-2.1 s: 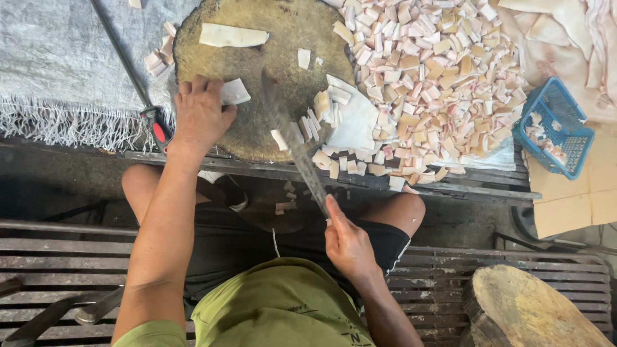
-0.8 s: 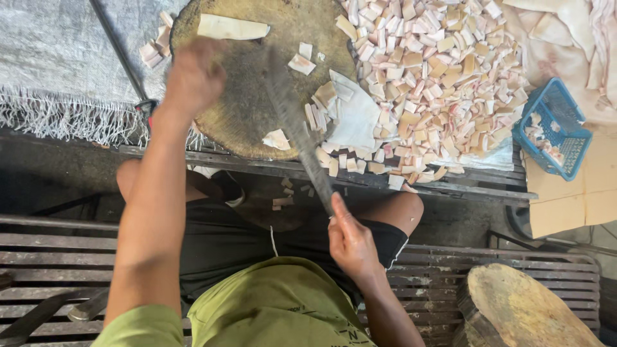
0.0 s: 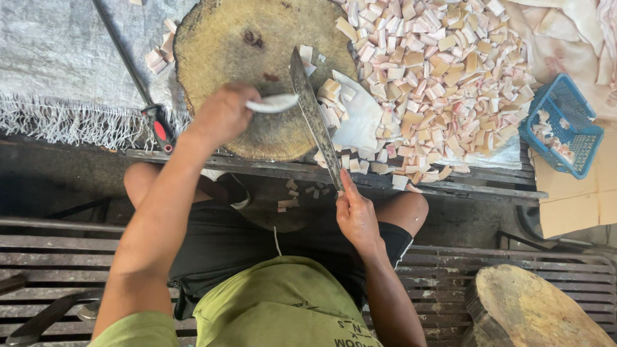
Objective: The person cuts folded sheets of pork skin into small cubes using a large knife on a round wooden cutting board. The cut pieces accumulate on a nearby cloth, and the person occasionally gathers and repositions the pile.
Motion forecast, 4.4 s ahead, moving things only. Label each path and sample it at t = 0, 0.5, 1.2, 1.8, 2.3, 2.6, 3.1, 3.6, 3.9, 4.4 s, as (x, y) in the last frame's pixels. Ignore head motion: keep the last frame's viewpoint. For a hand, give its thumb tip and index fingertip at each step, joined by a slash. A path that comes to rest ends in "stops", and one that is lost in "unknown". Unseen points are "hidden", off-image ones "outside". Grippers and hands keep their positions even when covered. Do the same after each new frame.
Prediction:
large long-bladed knife: (316, 125) (377, 105) (298, 128) (334, 102) (347, 113) (423, 133) (414, 154) (301, 136) (333, 111) (298, 119)
tapered pork skin strip: (270, 103) (273, 142) (274, 139) (270, 138) (278, 132) hidden hidden hidden hidden hidden
folded white pork skin sheet: (358, 116) (358, 116) (358, 116) (358, 116) (358, 116) (366, 126) (392, 85) (252, 47) (287, 130) (278, 130)
left hand: (252, 111)/(257, 107) (253, 161)/(258, 139) (262, 153)/(263, 140) (267, 156)/(262, 137) (277, 141)/(279, 122) (354, 117)/(369, 93) (364, 93)/(370, 65) (230, 40)/(228, 24) (275, 139)/(264, 125) (284, 161)/(247, 120)
right hand: (342, 197)/(346, 169) (360, 205)/(376, 183) (329, 203)/(332, 174) (349, 206)/(360, 178) (357, 201)/(370, 172) (402, 206)/(420, 181) (392, 225)/(410, 203) (337, 199)/(337, 172) (354, 180)/(358, 155) (327, 196)/(327, 166)

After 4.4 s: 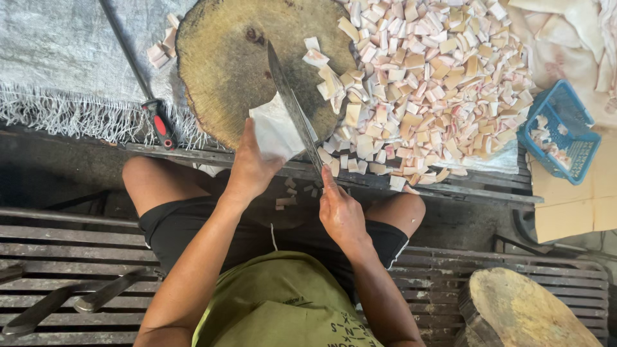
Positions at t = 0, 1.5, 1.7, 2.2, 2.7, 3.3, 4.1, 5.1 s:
large long-bladed knife: (298, 118) (298, 121) (322, 116) (303, 119) (398, 95) (321, 104) (291, 127) (377, 139)
folded white pork skin sheet: (278, 129) (239, 131) (248, 135) (268, 130) (271, 129) (268, 125) (264, 125) (232, 136)
long pork skin strip: hidden (319, 119) (319, 119) (319, 119) (319, 119) (319, 119) (319, 119) (327, 138)
left hand: (283, 159)/(247, 118) (226, 142)/(243, 109) (237, 142)/(264, 107) (236, 134)/(248, 113) (233, 139)/(249, 129) (245, 133)/(256, 125) (247, 131)/(256, 126) (298, 137)/(323, 119)
right hand: (325, 195)/(326, 165) (325, 195)/(328, 165) (340, 191)/(345, 163) (328, 201)/(332, 173) (369, 197)/(395, 178) (336, 195)/(344, 167) (317, 197)/(319, 166) (367, 205)/(383, 180)

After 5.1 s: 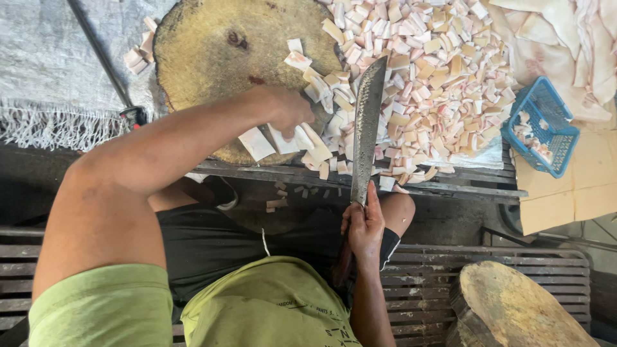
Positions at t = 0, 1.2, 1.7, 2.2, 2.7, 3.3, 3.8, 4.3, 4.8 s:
large long-bladed knife: (365, 140) (375, 102) (358, 103) (356, 104) (339, 103) (286, 143) (366, 103) (345, 102) (298, 145)
folded white pork skin sheet: (255, 144) (255, 144) (255, 144) (255, 144) (255, 144) (249, 149) (265, 143) (272, 141) (274, 139)
long pork skin strip: (314, 143) (205, 39) stops
flat pork skin strip: (287, 141) (284, 132) (283, 130) (285, 130) (278, 131) hidden hidden hidden hidden
left hand: (285, 141)/(311, 122) (277, 142)/(264, 128) (273, 143)/(267, 128) (277, 140)/(271, 128) (275, 146)/(267, 125) (237, 160)/(229, 140) (249, 165)/(238, 144) (258, 159)/(247, 149) (264, 153)/(254, 146)
right hand: (357, 207)/(373, 181) (358, 201)/(378, 177) (350, 202)/(365, 175) (346, 205)/(361, 180) (329, 206)/(344, 181) (323, 213)/(325, 183) (346, 204)/(364, 180) (333, 204)/(347, 182) (316, 208)/(321, 179)

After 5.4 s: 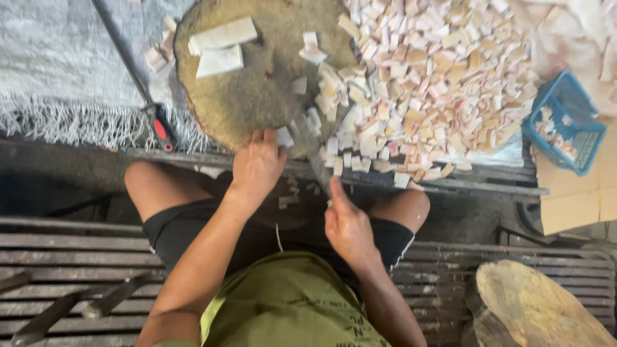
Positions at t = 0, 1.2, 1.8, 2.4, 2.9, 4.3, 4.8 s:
large long-bladed knife: (307, 140) (336, 99) (376, 95) (298, 137) (301, 149) (305, 120) (299, 124)
long pork skin strip: (223, 36) (223, 36) (223, 36) (223, 36) (230, 34) (285, 132) (276, 136)
folded pork skin strip: (220, 62) (260, 101) (290, 135) (288, 137) hidden hidden hidden
left hand: (283, 151)/(272, 141) (256, 115)/(252, 93) (278, 153)/(272, 132) (282, 148)/(278, 137) (219, 67)/(209, 26) (277, 145)/(278, 118) (263, 150)/(262, 124)
right hand: (331, 206)/(336, 177) (357, 169)/(363, 141) (355, 201)/(374, 180) (328, 209)/(335, 178) (335, 219)/(337, 190) (335, 198)/(336, 168) (328, 201)/(330, 171)

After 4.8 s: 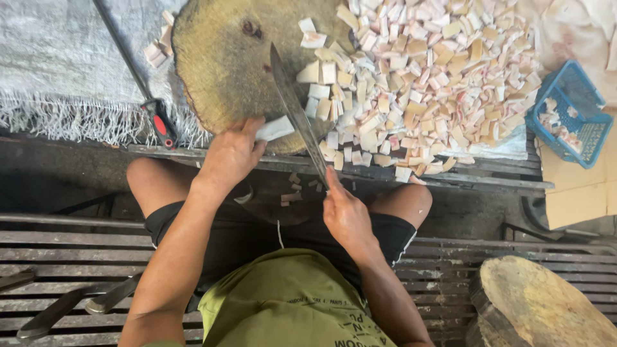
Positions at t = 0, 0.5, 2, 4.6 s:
large long-bladed knife: (299, 118) (297, 118) (311, 83) (303, 16)
left hand: (263, 144)/(261, 118) (272, 139)/(268, 119) (297, 127)/(293, 105) outside
right hand: (328, 194)/(330, 164) (331, 195)/(334, 164) (328, 134)/(331, 109) outside

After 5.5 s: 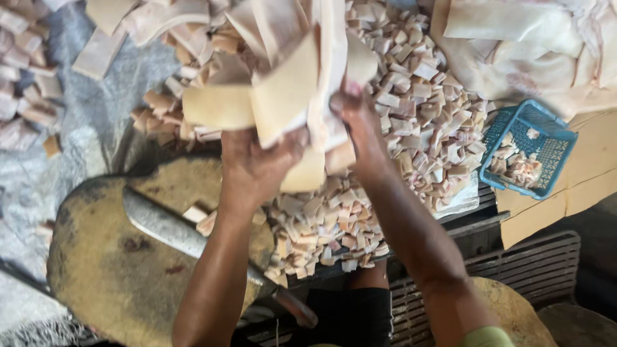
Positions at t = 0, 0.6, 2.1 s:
honing steel with red and black handle: (21, 275) (21, 275) (122, 320)
bunch of long pork skin strips: (284, 87) (67, 310) outside
left hand: (298, 134)/(282, 110) outside (55, 304)/(55, 287)
right hand: (335, 103)/(317, 79) (164, 289)/(160, 281) outside/(145, 323)

